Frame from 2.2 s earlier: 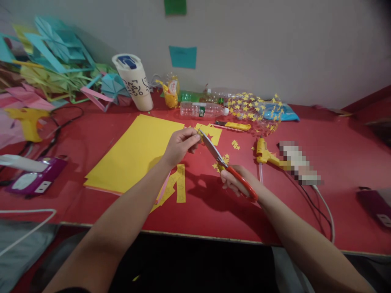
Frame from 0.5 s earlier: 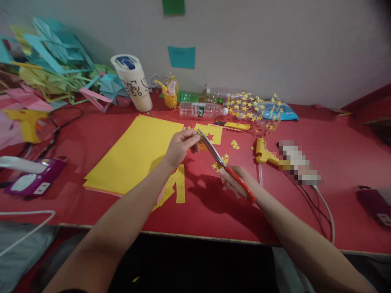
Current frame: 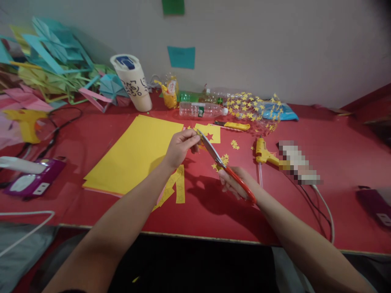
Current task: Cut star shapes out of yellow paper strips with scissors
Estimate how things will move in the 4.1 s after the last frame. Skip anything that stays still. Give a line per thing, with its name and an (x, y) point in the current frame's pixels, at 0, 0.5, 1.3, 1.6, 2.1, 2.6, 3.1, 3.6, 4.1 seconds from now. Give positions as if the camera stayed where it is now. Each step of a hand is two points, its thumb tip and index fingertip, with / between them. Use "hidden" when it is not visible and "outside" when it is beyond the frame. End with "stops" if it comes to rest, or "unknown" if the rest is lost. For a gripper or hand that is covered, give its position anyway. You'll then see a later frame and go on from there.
red-handled scissors: (224, 166) (224, 167) (236, 153) (237, 151) (245, 148) (247, 148) (243, 150) (241, 152) (240, 153)
long yellow paper strip with drawn stars: hidden hidden (163, 200) (163, 200) (163, 200) (163, 200) (163, 200) (179, 189) (183, 184)
left hand: (199, 137)/(199, 145) (199, 137)/(197, 145) (195, 133)/(195, 140) (193, 130)/(194, 135) (203, 142)/(199, 148) (216, 158)/(209, 157) (179, 175)/(179, 164) (193, 161)/(186, 159) (191, 169)/(192, 162)
right hand: (212, 172)/(224, 183) (213, 173)/(224, 183) (228, 157)/(230, 172) (229, 155)/(231, 170) (235, 149)/(236, 164) (235, 148)/(238, 163) (230, 151)/(235, 165) (228, 153)/(234, 167) (227, 155)/(235, 168)

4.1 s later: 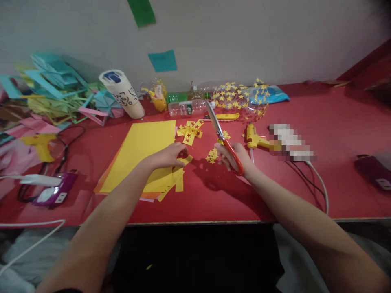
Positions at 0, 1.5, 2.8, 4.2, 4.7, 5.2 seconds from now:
red-handled scissors: (224, 141) (219, 146) (215, 148) (210, 156) stops
long yellow paper strip with drawn stars: (175, 177) (198, 145) (174, 129) (156, 123) stops
left hand: (185, 164)/(186, 157) (208, 155)/(205, 163) (192, 140)/(192, 148) (180, 136)/(181, 141) stops
right hand: (211, 144)/(222, 156) (209, 156)/(218, 161) (205, 158)/(217, 163) (201, 167)/(215, 173) stops

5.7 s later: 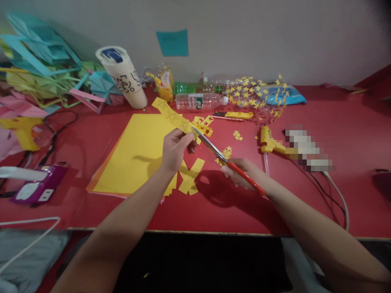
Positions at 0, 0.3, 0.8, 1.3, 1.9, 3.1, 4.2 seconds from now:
long yellow paper strip with drawn stars: (173, 116) (173, 127) (175, 135) (175, 135) (174, 117) (198, 109) (200, 105)
left hand: (193, 134)/(193, 141) (194, 135)/(196, 144) (196, 135)/(200, 145) (196, 135)/(200, 144) (191, 132)/(190, 141) (189, 130)/(190, 136) (189, 131)/(190, 137)
right hand: (215, 171)/(230, 177) (215, 171)/(228, 177) (213, 170)/(222, 181) (213, 168)/(224, 180) (214, 169)/(227, 179) stops

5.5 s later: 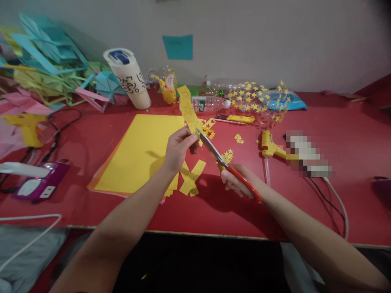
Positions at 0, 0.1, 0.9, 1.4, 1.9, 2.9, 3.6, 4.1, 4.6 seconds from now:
long yellow paper strip with drawn stars: (188, 110) (187, 110) (186, 113) (192, 110) (210, 109) (212, 135) (210, 137) (209, 137) (214, 121)
left hand: (196, 135)/(195, 143) (197, 136)/(196, 143) (197, 136)/(197, 143) (195, 135)/(192, 143) (198, 133)/(199, 140) (192, 132)/(191, 140) (189, 134)/(188, 142) (188, 131)/(188, 139) (191, 132)/(190, 136)

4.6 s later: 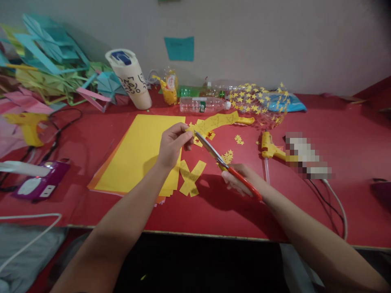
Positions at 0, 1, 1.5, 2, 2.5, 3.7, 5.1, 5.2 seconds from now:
long yellow paper strip with drawn stars: (214, 122) (212, 113) (212, 114) (214, 137) (213, 139) (204, 149) stops

